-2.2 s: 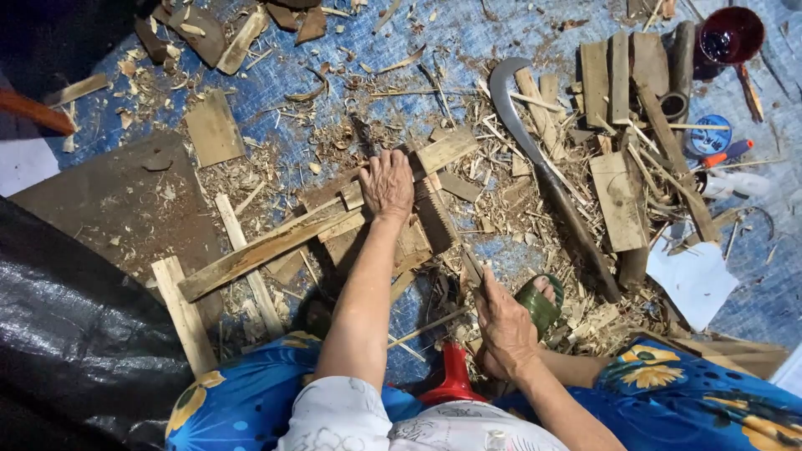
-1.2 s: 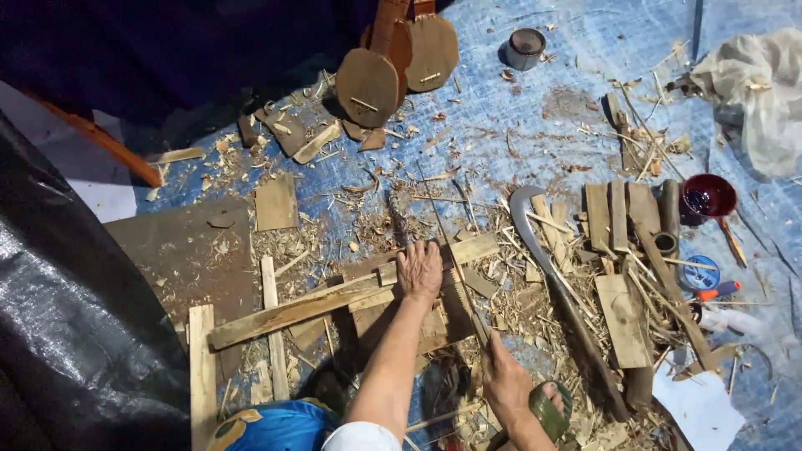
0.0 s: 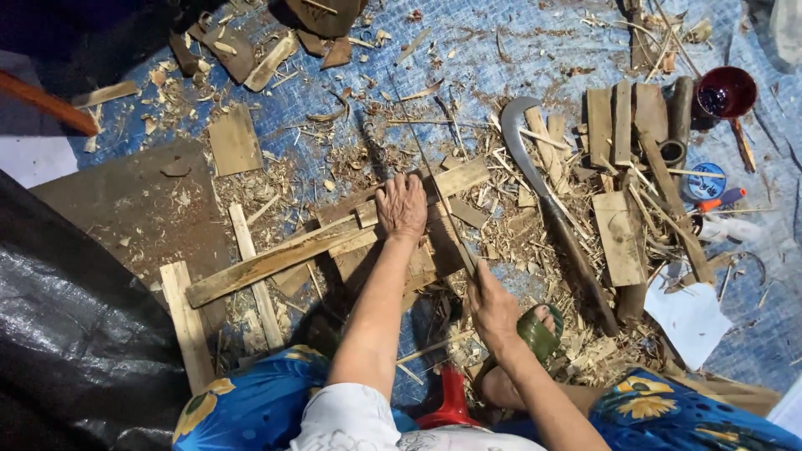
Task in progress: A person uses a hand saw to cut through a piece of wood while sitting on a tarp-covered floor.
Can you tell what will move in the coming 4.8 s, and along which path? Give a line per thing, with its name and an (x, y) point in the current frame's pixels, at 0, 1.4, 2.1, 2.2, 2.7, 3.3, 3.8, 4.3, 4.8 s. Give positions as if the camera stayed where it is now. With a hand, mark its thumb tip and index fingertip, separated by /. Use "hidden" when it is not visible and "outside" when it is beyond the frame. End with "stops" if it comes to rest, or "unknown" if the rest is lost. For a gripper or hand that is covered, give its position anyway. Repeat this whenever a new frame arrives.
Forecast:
hand saw with wooden handle: (440, 194) (456, 224) (445, 191) (455, 220) (456, 224) (472, 212) (474, 213) (459, 234) (442, 193)
right hand: (468, 283)/(475, 259) (489, 327)/(501, 302) (477, 284)/(478, 272) (490, 318)/(500, 288) (487, 327)/(496, 300) (496, 305)/(507, 282) (498, 307)/(507, 285) (490, 316)/(499, 293) (473, 285)/(484, 259)

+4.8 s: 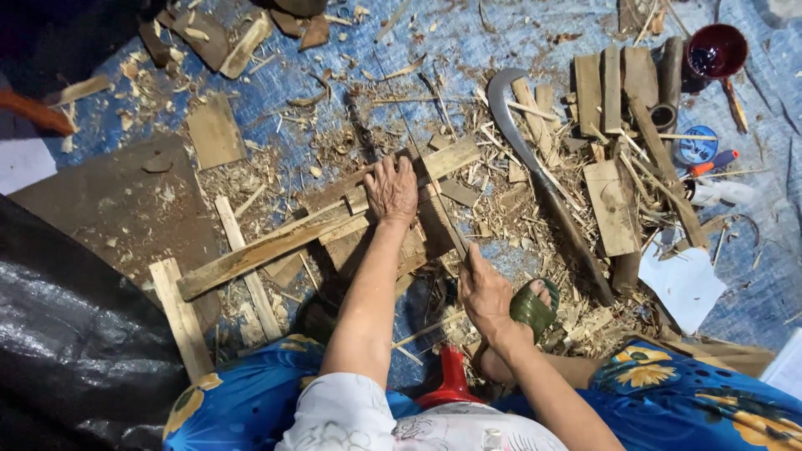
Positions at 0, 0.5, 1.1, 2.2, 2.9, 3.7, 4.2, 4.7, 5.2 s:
hand saw with wooden handle: (426, 175) (440, 193) (447, 204) (443, 198) (434, 171) (437, 181) (445, 175) (502, 166) (454, 184)
left hand: (410, 167)/(402, 166) (413, 170)/(406, 160) (415, 164)/(407, 160) (415, 166)/(404, 158) (416, 164)/(406, 158) (414, 165)/(406, 161) (422, 163)/(410, 165) (412, 186)/(403, 166) (419, 182)/(399, 152)
right hand: (462, 267)/(471, 241) (468, 287)/(479, 259) (481, 302)/(490, 270) (477, 295)/(484, 265) (466, 266)/(474, 240) (469, 273)/(472, 250) (468, 265)/(479, 244) (514, 263)/(520, 241) (482, 270)/(490, 252)

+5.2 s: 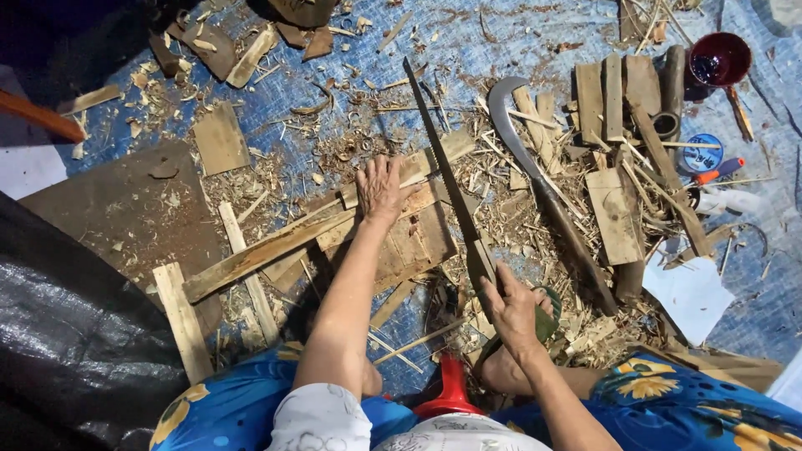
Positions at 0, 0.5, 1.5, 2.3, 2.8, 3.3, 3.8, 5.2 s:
hand saw with wooden handle: (455, 194) (450, 193) (446, 225) (443, 209) (435, 188) (431, 183) (438, 205) (473, 174)
left hand: (421, 191)/(402, 163) (422, 186)/(403, 158) (403, 163)/(393, 150) (411, 164)/(401, 155) (413, 166)/(407, 164) (410, 166)/(401, 155) (409, 167)/(397, 155) (405, 157)/(400, 160)
right hand: (482, 280)/(491, 261) (479, 284)/(488, 267) (479, 301)/(487, 271) (475, 288)/(481, 269) (464, 263)/(470, 240) (459, 259)/(470, 234) (476, 287)/(479, 267) (490, 269)/(499, 254)

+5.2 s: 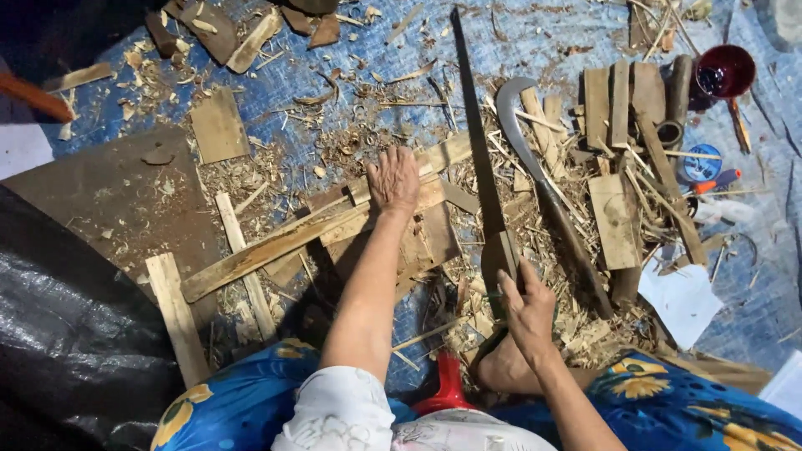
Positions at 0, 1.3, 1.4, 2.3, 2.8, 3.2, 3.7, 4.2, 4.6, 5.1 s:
hand saw with wooden handle: (485, 178) (436, 229) (434, 229) (427, 211) (445, 202) (446, 237) (428, 210) (414, 183) (417, 184) (425, 186)
left hand: (413, 154)/(406, 157) (392, 166)/(383, 167) (391, 166)/(382, 165) (390, 168)/(384, 170) (391, 168)/(385, 172) (389, 166)/(382, 169) (392, 168)/(385, 168) (391, 166)/(386, 168) (393, 168)/(387, 171) (402, 167)/(390, 155)
right hand: (498, 275)/(507, 259) (474, 306)/(476, 277) (472, 309)/(476, 279) (464, 293)/(468, 265) (467, 277)/(473, 248) (478, 308)/(482, 284) (465, 282)/(467, 261) (446, 256)/(453, 233) (449, 254)/(456, 243) (456, 266)/(466, 238)

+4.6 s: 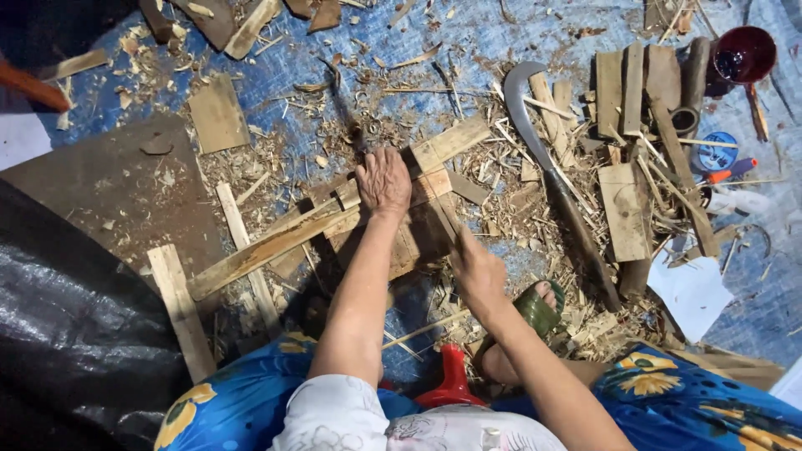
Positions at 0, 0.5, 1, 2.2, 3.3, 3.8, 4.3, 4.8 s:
hand saw with wooden handle: (420, 175) (429, 177) (434, 187) (429, 168) (447, 208) (485, 145) (457, 210) (451, 223)
left hand: (396, 157)/(390, 160) (405, 156)/(393, 144) (406, 158)/(395, 144) (410, 153)/(398, 140) (402, 153)/(396, 157) (402, 152)/(395, 156) (401, 150)/(390, 153) (396, 148)/(389, 152)
right hand: (453, 246)/(460, 235) (459, 258)/(470, 229) (470, 271)/(474, 254) (466, 245)/(470, 223) (483, 304)/(492, 275) (497, 259)/(510, 233) (493, 300)/(497, 269) (492, 306)/(497, 279)

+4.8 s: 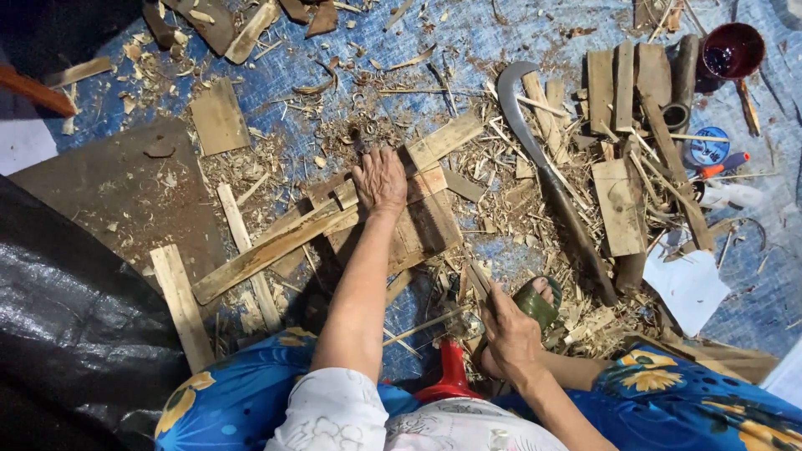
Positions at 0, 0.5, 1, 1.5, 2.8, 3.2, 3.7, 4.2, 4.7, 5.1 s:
hand saw with wooden handle: (447, 225) (428, 188) (435, 184) (439, 192) (430, 174) (443, 202) (470, 186) (466, 183) (438, 228) (435, 229)
left hand: (394, 153)/(387, 157) (394, 154)/(389, 157) (402, 153)/(391, 145) (403, 153)/(393, 151) (402, 155)/(392, 141) (403, 153)/(392, 147) (393, 154)/(385, 155) (387, 157)/(376, 157) stops
right hand: (488, 307)/(493, 280) (456, 261)/(461, 233) (472, 273)/(482, 242) (475, 277)/(477, 268) (464, 257)/(467, 245) (486, 289)/(490, 282) (494, 275)/(501, 264) (495, 275)/(501, 258) (477, 299)/(481, 273) (477, 305)/(479, 273)

